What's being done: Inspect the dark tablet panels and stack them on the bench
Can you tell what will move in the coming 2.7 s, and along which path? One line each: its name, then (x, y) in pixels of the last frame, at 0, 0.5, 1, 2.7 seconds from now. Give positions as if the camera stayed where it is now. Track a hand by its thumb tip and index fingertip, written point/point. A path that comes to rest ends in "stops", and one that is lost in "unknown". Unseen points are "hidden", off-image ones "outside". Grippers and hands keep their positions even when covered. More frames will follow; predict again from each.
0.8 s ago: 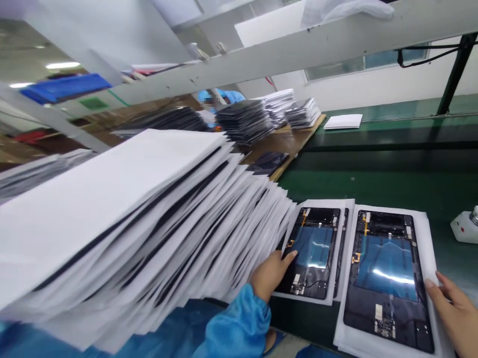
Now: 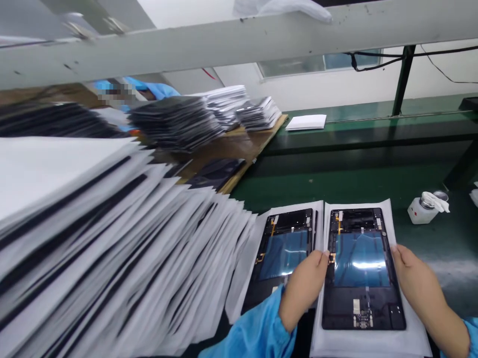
dark tablet panel with white foam sheet: (361, 266) (360, 267) (358, 266) (335, 276)
left hand: (328, 252)/(325, 269) (331, 251)/(327, 267) (327, 246)/(330, 258) unknown
right hand: (394, 250)/(389, 253) (400, 247)/(392, 250) (391, 247)/(381, 244) (367, 268)/(366, 267)

